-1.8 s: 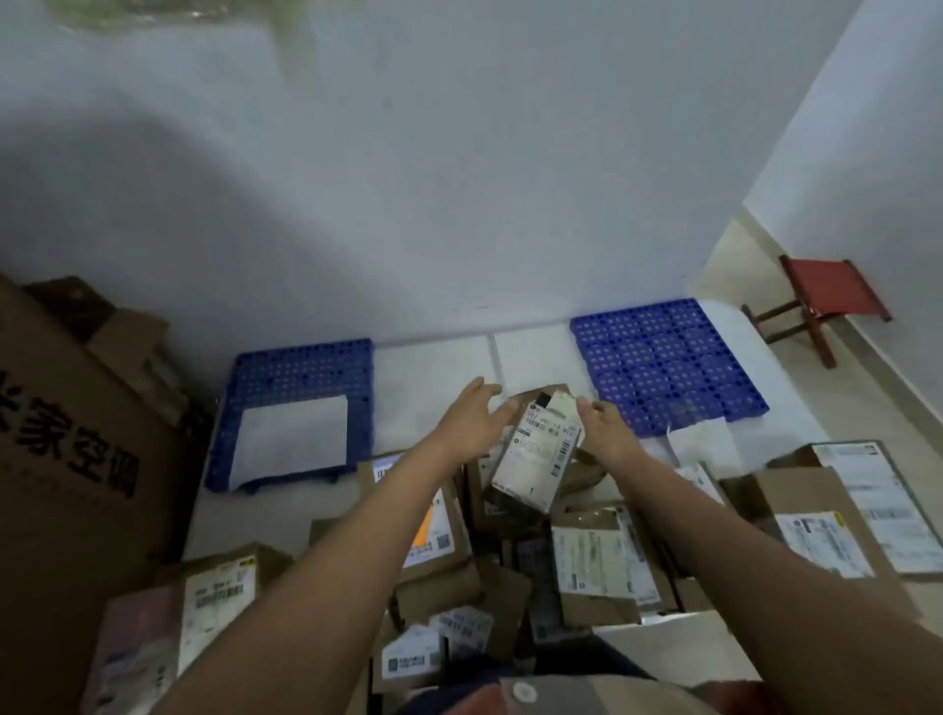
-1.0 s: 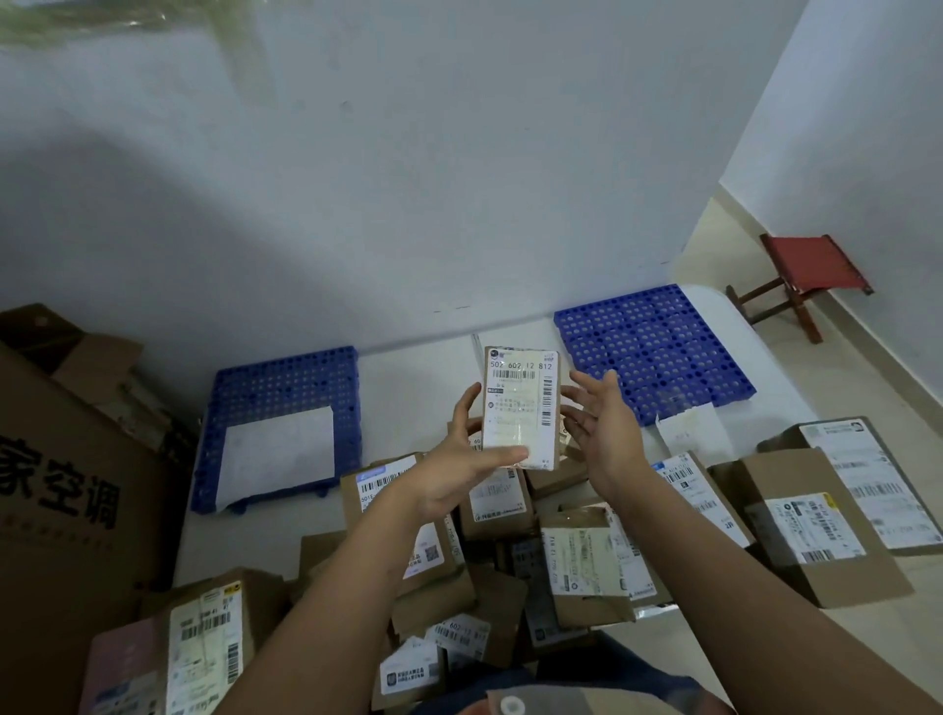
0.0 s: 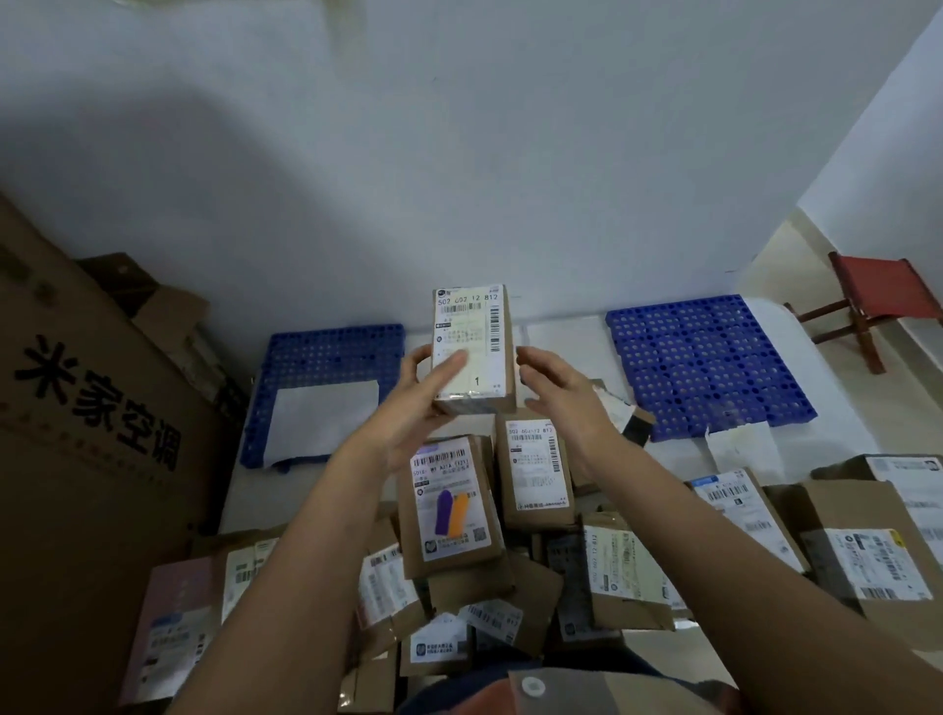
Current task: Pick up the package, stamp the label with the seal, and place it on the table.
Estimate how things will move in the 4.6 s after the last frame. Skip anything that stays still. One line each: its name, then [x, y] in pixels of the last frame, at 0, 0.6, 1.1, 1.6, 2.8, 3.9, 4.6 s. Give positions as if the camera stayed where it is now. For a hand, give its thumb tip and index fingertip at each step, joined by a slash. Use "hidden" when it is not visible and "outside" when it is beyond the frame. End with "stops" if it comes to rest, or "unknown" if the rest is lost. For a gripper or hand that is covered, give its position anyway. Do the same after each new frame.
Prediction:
small box with pale yellowish label: [473, 348] [343, 388] [330, 411] [318, 429] [322, 404] [596, 447] [658, 416]
orange and purple seal sticker pads: [451, 513] [451, 513] [452, 510] [444, 531] [478, 449] [609, 440] [613, 427]
left hand: [468, 360]/[446, 350] [373, 370]/[352, 374] [360, 383]/[341, 387] [365, 399]/[339, 410] [363, 389]/[333, 396] [551, 466]/[553, 443] [609, 439]/[613, 425]
right hand: [523, 370]/[512, 352] [458, 500]/[421, 483] [458, 491]/[442, 473] [455, 475]/[445, 472] [471, 465]/[464, 438] [607, 430]/[597, 427] [613, 419]/[607, 420]

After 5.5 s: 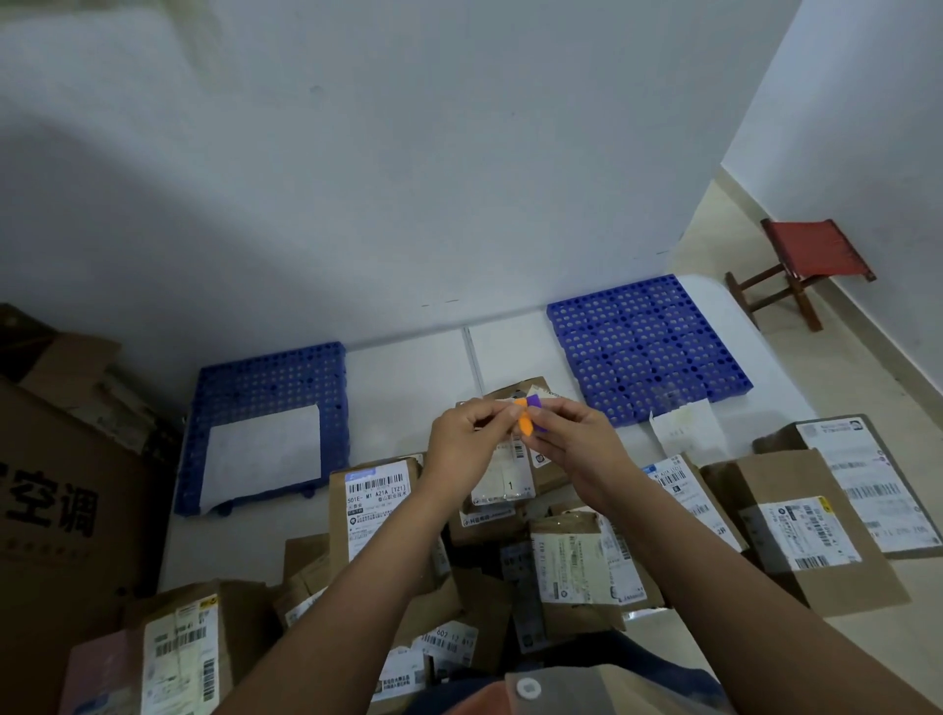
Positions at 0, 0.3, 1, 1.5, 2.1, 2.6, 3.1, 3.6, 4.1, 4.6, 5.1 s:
small box with pale yellowish label: [502, 469] [502, 469] [502, 469] [502, 469] [502, 469] [502, 469] [502, 469] [502, 469] [559, 432] [413, 342] [365, 357]
orange and purple seal sticker pads: [528, 413] [529, 411] [522, 406] [522, 406] [532, 408] [552, 428] [517, 444] [524, 438] [562, 418] [521, 367] [470, 377]
left hand: [517, 405]/[526, 406] [518, 416]/[523, 407] [508, 413]/[512, 420] [498, 414]/[506, 420] [497, 423]/[501, 415] [483, 454]/[483, 463] [482, 459]/[480, 473] [458, 444]/[446, 449] [505, 449]/[478, 400] [402, 368]/[382, 366] [374, 377]/[356, 384]
right hand: [528, 410]/[523, 409] [528, 409]/[525, 409] [521, 406]/[520, 401] [518, 412]/[515, 401] [525, 412]/[526, 402] [547, 434]/[547, 427] [516, 452]/[512, 445] [525, 443]/[520, 439] [553, 415]/[551, 414] [515, 363]/[506, 364] [462, 373]/[465, 379]

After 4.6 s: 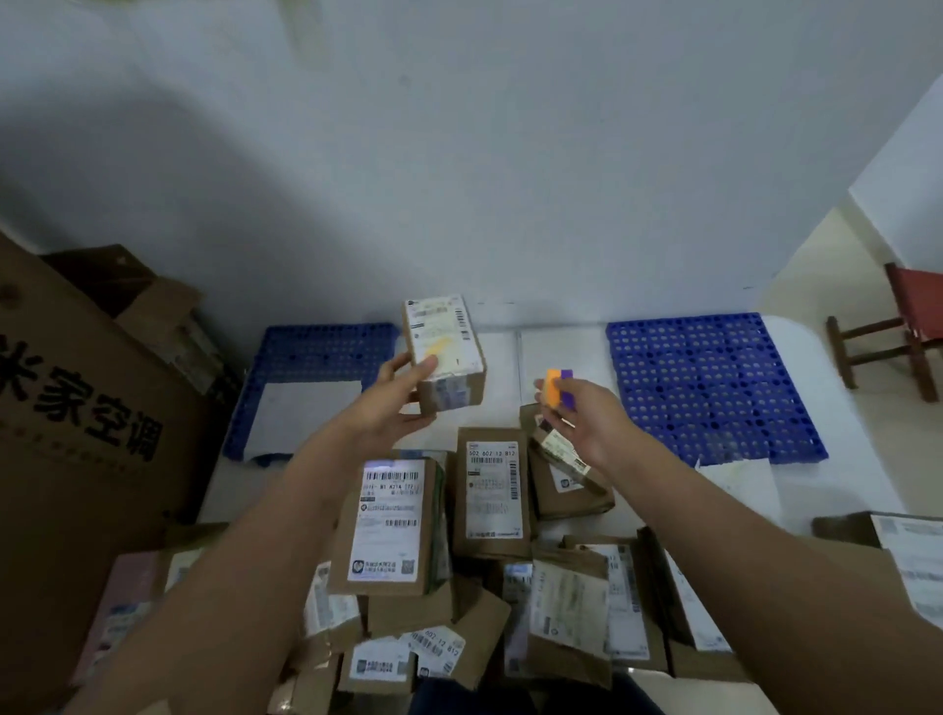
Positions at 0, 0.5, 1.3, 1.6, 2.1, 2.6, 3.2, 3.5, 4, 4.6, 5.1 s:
small box with pale yellowish label: [443, 351] [410, 351] [418, 346] stops
orange and purple seal sticker pads: [558, 389] [508, 387] [483, 405] [471, 453] [466, 430] [528, 414] [578, 445] [561, 457] [492, 449] [482, 431] [487, 423]
brown box with green side: [386, 523] [386, 523] [386, 523] [386, 523] [391, 482] [429, 425] [458, 459] [489, 474] [485, 483] stops
left hand: [437, 369]/[421, 361] [415, 367]/[398, 369] [401, 389]/[394, 382] [377, 420]/[376, 434] [375, 441]/[356, 399] [405, 385]/[397, 358] [436, 418]/[425, 412] [469, 431]/[458, 419] [484, 434]/[492, 444] [491, 436]/[496, 430] [495, 427]/[498, 421]
right hand: [553, 384]/[544, 382] [501, 381]/[503, 387] [481, 405]/[478, 402] [466, 453]/[467, 448] [453, 429]/[445, 430] [522, 407]/[504, 403] [568, 438]/[571, 435] [556, 453]/[553, 456] [488, 448]/[486, 444] [505, 439]/[496, 444] [509, 431]/[502, 434]

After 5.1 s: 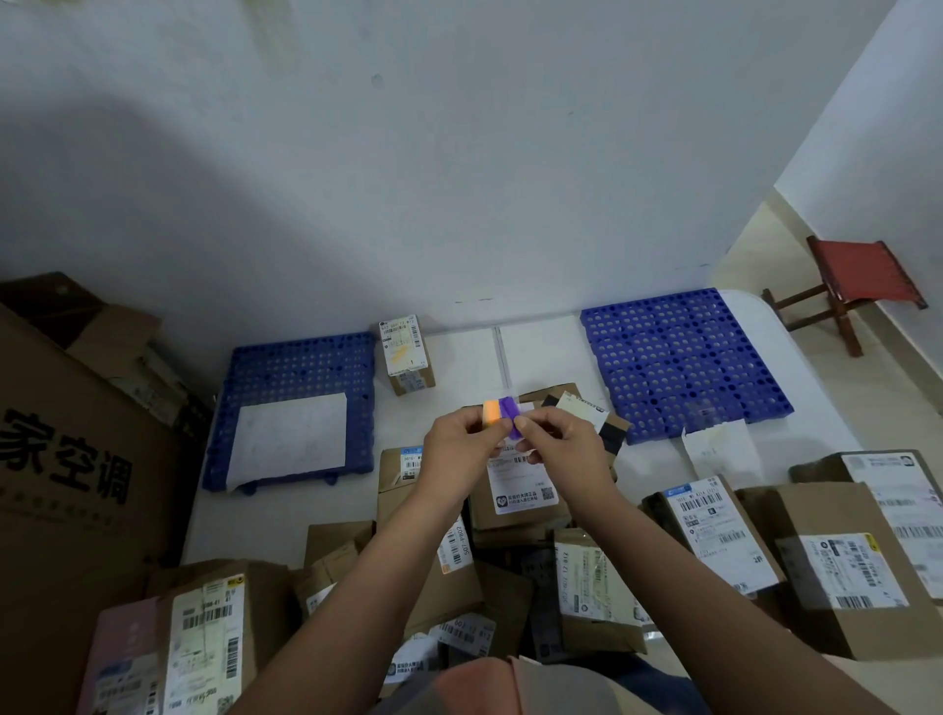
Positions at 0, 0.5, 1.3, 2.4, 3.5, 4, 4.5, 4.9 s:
orange and purple seal sticker pads: [500, 413] [500, 405] [491, 406] [462, 430] [401, 383] [355, 371] [370, 362] [372, 370]
brown box with green side: [516, 472] [516, 472] [516, 472] [516, 472] [517, 349] [470, 341] [448, 335] [450, 338]
left hand: [509, 415]/[510, 409] [516, 410]/[516, 415] [503, 412]/[504, 416] [474, 436]/[477, 438] [416, 387]/[415, 389] [365, 373]/[368, 378] [380, 364]/[383, 370] [382, 371]/[384, 378]
right hand: [522, 417]/[514, 421] [525, 415]/[515, 420] [520, 416]/[517, 427] [502, 465]/[531, 483] [542, 357]/[544, 366] [485, 338]/[500, 344] [452, 355]/[448, 334] [453, 364]/[443, 340]

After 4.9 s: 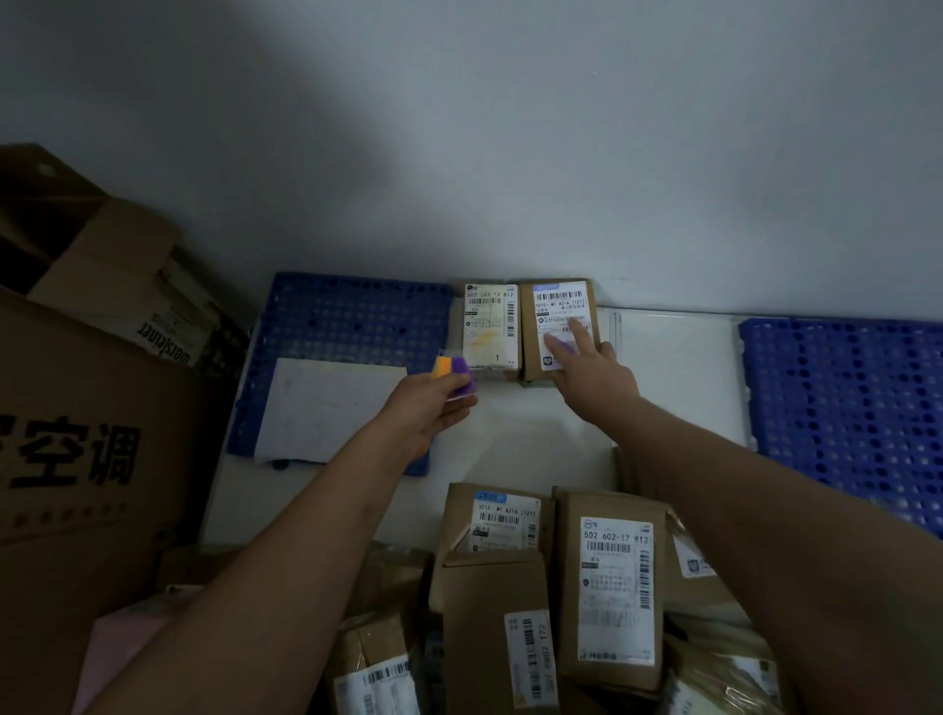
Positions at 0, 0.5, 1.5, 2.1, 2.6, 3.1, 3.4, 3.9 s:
orange and purple seal sticker pads: [452, 372] [582, 416] [706, 608] [754, 563] [746, 565] [622, 568] [600, 593] [590, 597]
long brown box with white label: [611, 588] [611, 588] [637, 593] [647, 535] [632, 522] [534, 572] [512, 582] [518, 623]
left hand: [467, 380]/[466, 381] [598, 433]/[600, 430] [623, 575]/[609, 555] [647, 632]/[586, 477] [622, 602]/[565, 470] [516, 658]/[469, 502] [495, 641]/[465, 528] [568, 604]/[553, 589]
right hand: [558, 372]/[550, 331] [604, 398]/[585, 403] [718, 596]/[710, 595] [778, 571]/[741, 535] [770, 570]/[729, 533] [641, 562]/[620, 542] [617, 577]/[603, 578] [609, 578]/[599, 572]

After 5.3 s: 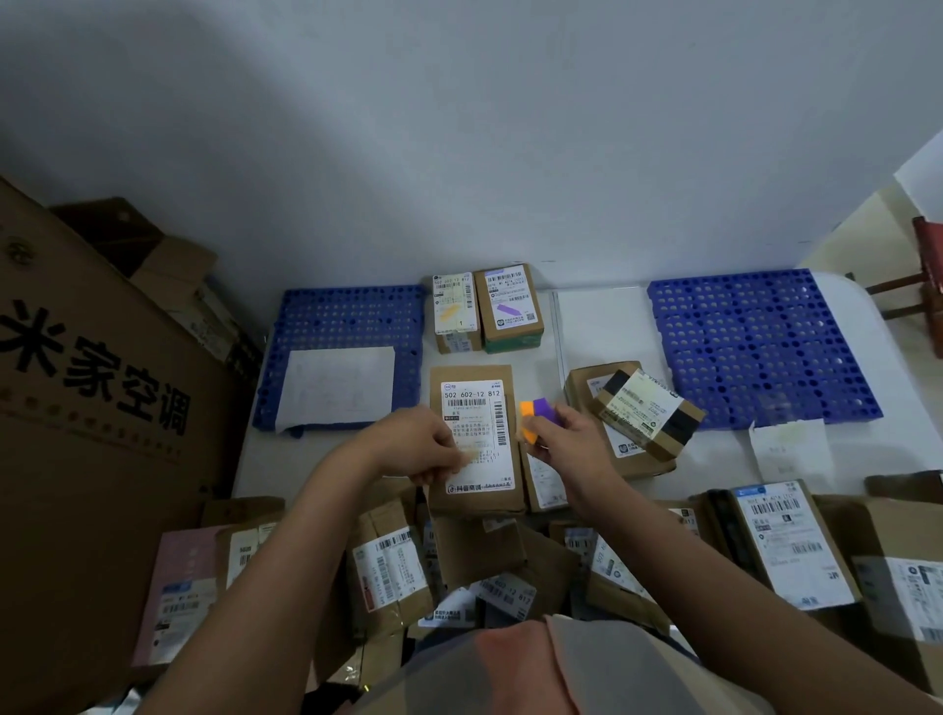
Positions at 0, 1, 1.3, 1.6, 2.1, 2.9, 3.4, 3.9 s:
orange and purple seal sticker pads: [536, 416] [538, 421] [536, 387] [571, 351] [571, 355] [526, 471] [524, 462] [591, 404]
long brown box with white label: [476, 439] [473, 437] [474, 393] [434, 311] [453, 272] [457, 282] stops
flat brown box with small labels: [479, 548] [479, 548] [479, 548] [479, 548] [479, 548] [474, 498] [486, 475] [506, 443]
left hand: [466, 456]/[453, 470] [443, 403]/[433, 417] [459, 414]/[431, 346] [428, 325]/[414, 326] [452, 308]/[432, 302] [455, 443]/[442, 431] [485, 466]/[495, 423] [481, 425]/[486, 406]
right hand: [527, 420]/[523, 416] [527, 426]/[523, 419] [525, 392]/[524, 383] [560, 353]/[569, 345] [562, 359]/[563, 357] [515, 472]/[519, 469] [510, 466]/[511, 458] [578, 402]/[578, 395]

